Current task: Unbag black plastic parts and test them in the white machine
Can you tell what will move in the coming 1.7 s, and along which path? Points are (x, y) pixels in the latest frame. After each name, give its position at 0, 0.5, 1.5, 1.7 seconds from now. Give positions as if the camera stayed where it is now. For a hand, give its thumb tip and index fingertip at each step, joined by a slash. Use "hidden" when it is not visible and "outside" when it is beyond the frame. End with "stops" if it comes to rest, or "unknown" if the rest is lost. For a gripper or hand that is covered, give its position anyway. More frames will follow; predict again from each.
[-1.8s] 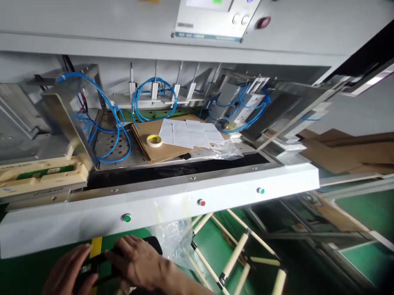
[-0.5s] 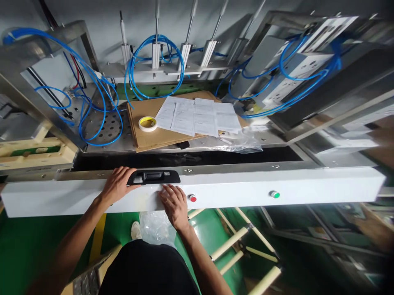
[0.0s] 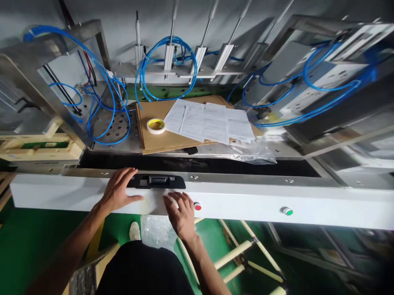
black plastic handle part: (156, 181) (147, 181) (161, 185) (157, 183)
left hand: (141, 193)/(138, 173) (124, 178)/(124, 179) (145, 188)/(148, 181) (146, 185)/(150, 175)
right hand: (168, 200)/(163, 195) (166, 182)/(165, 182) (157, 191)/(150, 184) (158, 186)/(152, 179)

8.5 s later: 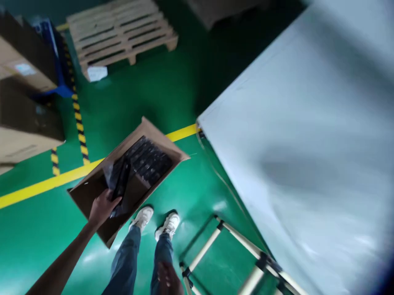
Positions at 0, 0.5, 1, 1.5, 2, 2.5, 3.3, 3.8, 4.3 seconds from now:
black plastic handle part: (121, 182) (185, 255) hidden hidden hidden hidden hidden hidden hidden
clear plastic bag: (113, 176) (190, 259) hidden hidden hidden hidden hidden hidden hidden

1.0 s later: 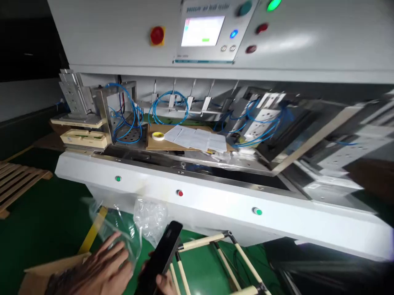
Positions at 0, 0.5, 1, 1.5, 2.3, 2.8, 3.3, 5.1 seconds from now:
black plastic handle part: (133, 272) (210, 213) (179, 187) (175, 181) (192, 171) (175, 178) (165, 171) (81, 125)
clear plastic bag: (116, 229) (166, 193) (148, 173) (158, 167) stops
left hand: (123, 271)/(130, 273) (169, 193)/(165, 199) (147, 163)/(148, 163) (152, 174)/(154, 164) (151, 175)/(153, 166) (156, 173)/(157, 163) (155, 191)/(155, 175) (83, 135)/(81, 131)

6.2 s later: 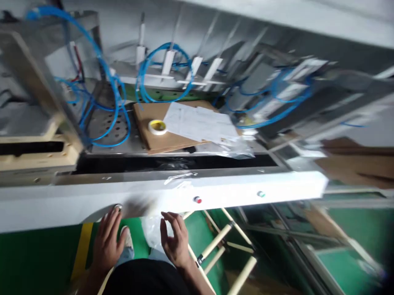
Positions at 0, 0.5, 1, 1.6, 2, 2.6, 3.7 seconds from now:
left hand: (124, 228)/(122, 213) (125, 227)/(119, 217) (129, 224)/(121, 215) (149, 181)/(145, 169) (149, 178)/(143, 164) (142, 174)/(137, 162) unknown
right hand: (163, 221)/(159, 211) (262, 202)/(266, 199) (253, 200)/(259, 196) (180, 196)/(184, 175) (179, 196)/(185, 172) (177, 197)/(182, 172) (159, 276)/(149, 278)

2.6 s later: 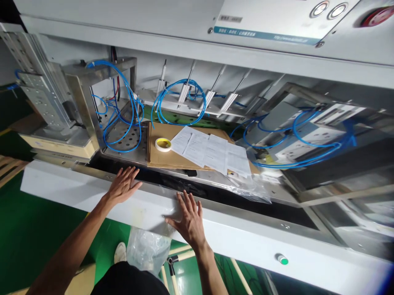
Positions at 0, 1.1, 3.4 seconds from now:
right hand: (166, 217)/(176, 193) outside/(113, 293) outside

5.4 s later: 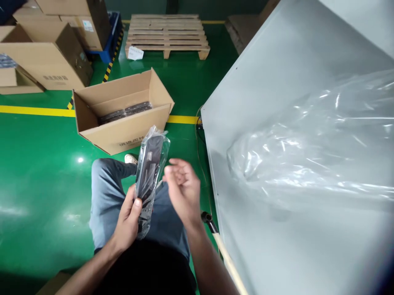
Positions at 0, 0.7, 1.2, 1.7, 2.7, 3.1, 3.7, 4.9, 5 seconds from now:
black plastic handle part: hidden (136, 168) (130, 170) (123, 169) (147, 187) (137, 196) (135, 210) (157, 199) (155, 200)
clear plastic bag: hidden (141, 168) (136, 171) (129, 171) (154, 184) (149, 200) (146, 216) (165, 191) (165, 193)
right hand: (166, 164)/(167, 161) (147, 179)/(151, 172) (149, 182)/(149, 185) (145, 196)/(143, 193) (165, 169)/(156, 167) (167, 170)/(162, 165) (176, 155)/(166, 157) (175, 171)/(167, 163) (176, 171)/(167, 164)

